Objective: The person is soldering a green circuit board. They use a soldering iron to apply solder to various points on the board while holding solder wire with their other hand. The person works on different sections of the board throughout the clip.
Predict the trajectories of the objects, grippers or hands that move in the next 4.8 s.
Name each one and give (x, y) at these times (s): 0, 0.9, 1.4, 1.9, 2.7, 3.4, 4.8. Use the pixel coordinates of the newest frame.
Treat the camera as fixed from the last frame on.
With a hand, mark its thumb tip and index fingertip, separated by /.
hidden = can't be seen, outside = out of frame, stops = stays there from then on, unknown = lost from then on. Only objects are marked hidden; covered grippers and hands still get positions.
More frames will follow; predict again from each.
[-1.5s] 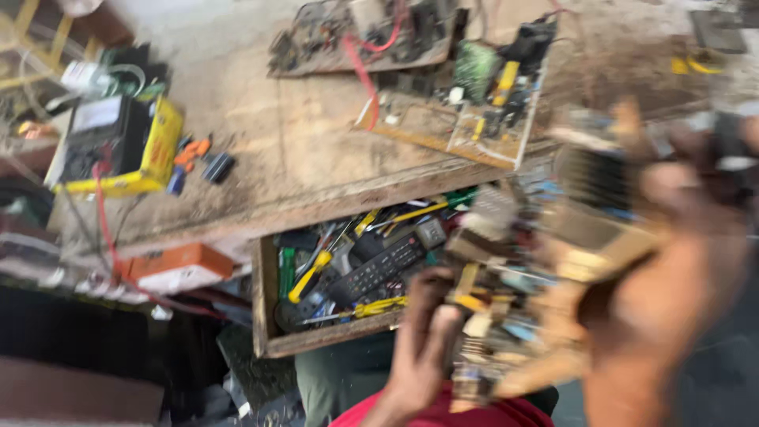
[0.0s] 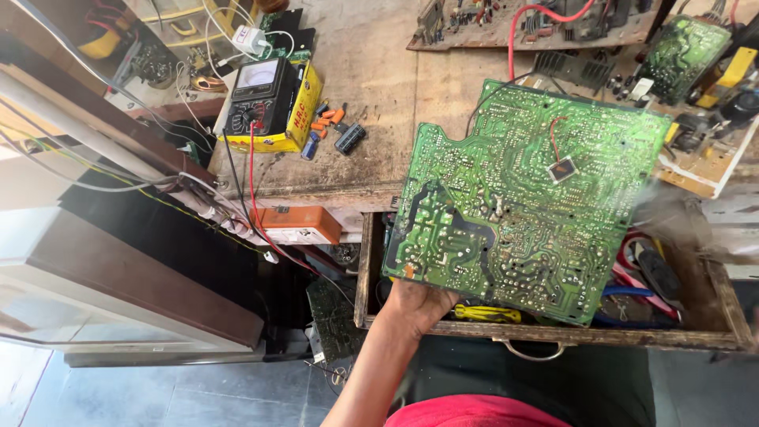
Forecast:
large green circuit board: (524, 202) (536, 198) (537, 197) (538, 195) (540, 194) (541, 194) (546, 190)
black-handled soldering iron: hidden (590, 280) (591, 286) (595, 300) (587, 313) (564, 339) (598, 293)
right hand: outside/(726, 276) (648, 294)/(624, 287) (643, 303)/(627, 284) (633, 325)/(627, 299) (616, 337)/(619, 308) (588, 384)/(604, 344) (645, 309)/(626, 284)

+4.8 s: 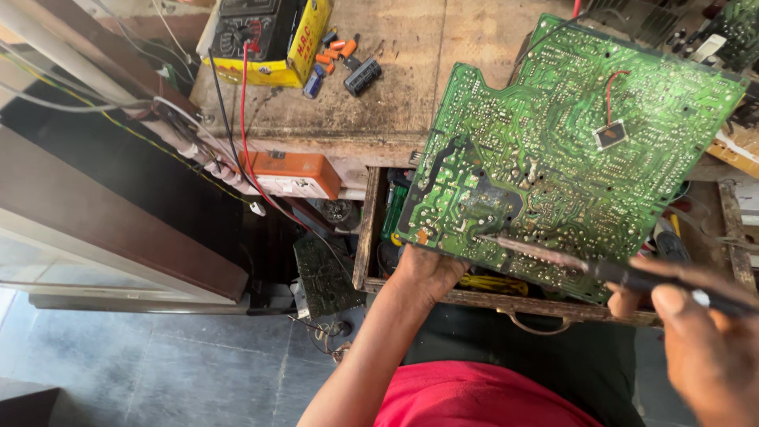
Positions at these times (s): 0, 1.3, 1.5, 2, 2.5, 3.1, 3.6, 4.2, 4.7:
large green circuit board: (569, 159) (576, 153) (575, 154) (574, 155) (574, 152) (572, 154) (565, 156) (550, 166) (547, 164)
black-handled soldering iron: (611, 272) (630, 167) (620, 155) (609, 150) (635, 187) (641, 248) (602, 297) (580, 303) (572, 297)
left hand: (448, 205)/(467, 198) (454, 201)/(476, 193) (457, 202)/(478, 197) (452, 201)/(474, 197) (463, 205)/(473, 199) (459, 204)/(472, 199) (453, 204)/(472, 200) (438, 202)/(460, 199) (442, 199)/(460, 198)
right hand: (661, 291)/(642, 264) (693, 127)/(669, 141) (673, 116)/(655, 140) (656, 116)/(638, 118) (707, 178)/(687, 168) (697, 278)/(702, 253) (619, 335)/(640, 300) (596, 333)/(623, 305) (588, 332)/(619, 298)

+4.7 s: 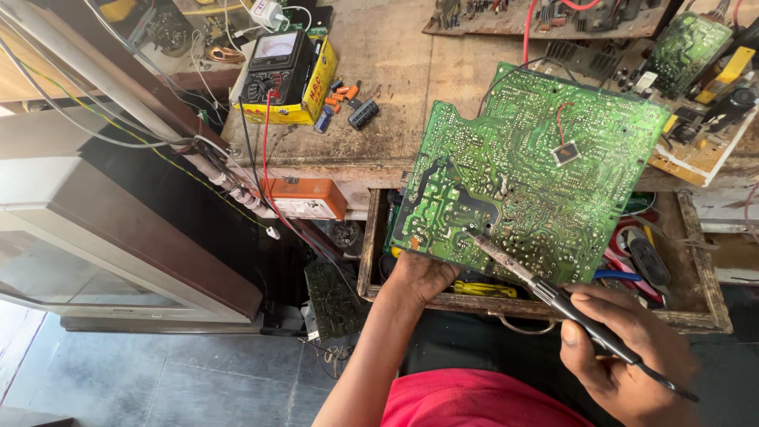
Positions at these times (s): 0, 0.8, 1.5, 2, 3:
black-handled soldering iron: (549, 294) (575, 251) (565, 265) (563, 265) (567, 277)
right hand: (566, 325)/(589, 292) (622, 259)/(610, 257) (595, 287)/(606, 264) (593, 281)/(602, 257) (591, 301)/(605, 274)

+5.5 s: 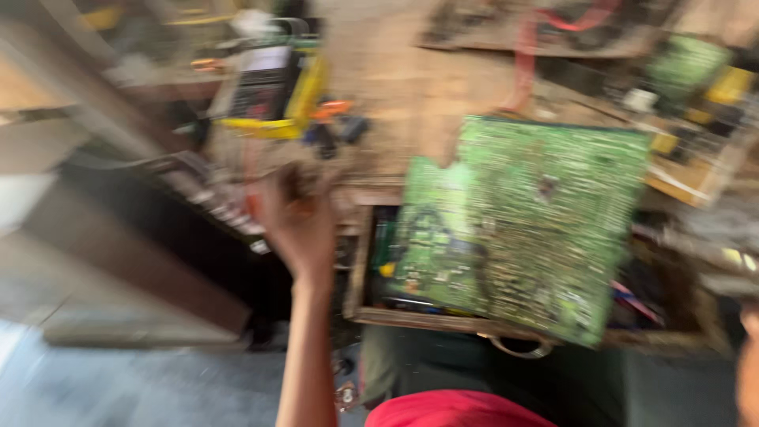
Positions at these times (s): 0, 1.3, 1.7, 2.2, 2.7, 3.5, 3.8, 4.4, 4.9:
large green circuit board: (522, 228) (516, 228) (515, 226) (522, 211) (514, 190) (550, 214) (540, 198) (559, 211) (559, 211)
black-handled soldering iron: (729, 257) hidden (756, 280) (697, 245) (693, 231) (673, 318) (610, 268) outside outside
left hand: (332, 181)/(304, 173) (387, 211)/(408, 217) (389, 213)/(408, 235) (380, 209)/(403, 214) (369, 181)/(397, 183) (416, 191)/(432, 186) (417, 169)/(421, 169) (403, 281)/(392, 275) (399, 273)/(402, 268)

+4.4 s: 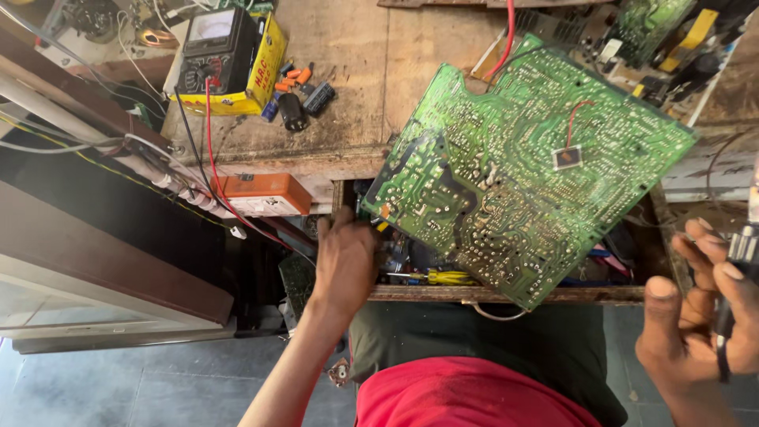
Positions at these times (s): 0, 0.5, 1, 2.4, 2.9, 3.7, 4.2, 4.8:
black-handled soldering iron: (745, 247) (753, 249) (692, 289) (609, 349) (653, 328) outside outside outside
small blue spool of solder wire: hidden hidden (413, 293) (514, 371) (559, 342) outside hidden hidden
left hand: (383, 256)/(371, 251) (378, 248)/(381, 242) (435, 288)/(435, 275) (568, 371)/(566, 363) (625, 351)/(620, 347) outside outside outside
right hand: (650, 286)/(714, 268) (664, 288)/(722, 273) (618, 337)/(676, 326) (585, 393)/(604, 373) (636, 359)/(661, 352) outside outside outside

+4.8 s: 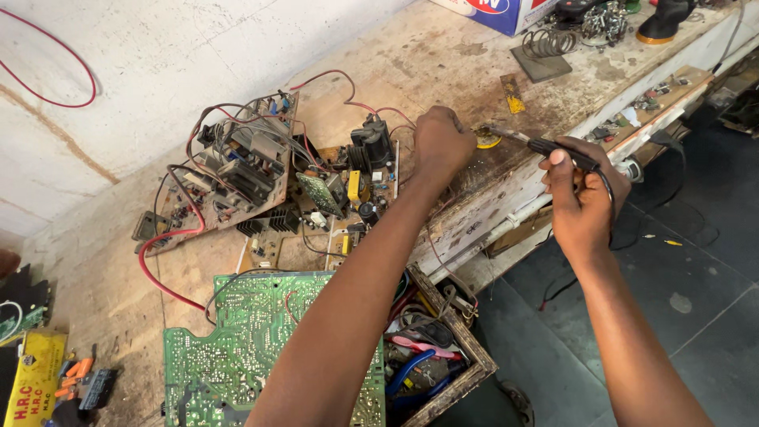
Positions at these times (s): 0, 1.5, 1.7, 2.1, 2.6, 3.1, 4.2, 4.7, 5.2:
black-handled soldering iron: (543, 146) hidden hidden (475, 346) (431, 384) (431, 375) (419, 360) (425, 367) (417, 361)
small blue spool of solder wire: hidden (282, 381) outside outside outside outside outside outside outside
small round yellow flux tin: (486, 138) hidden hidden (429, 191) stops
left hand: (464, 134)/(458, 133) (316, 354)/(313, 351) outside outside outside outside outside outside outside

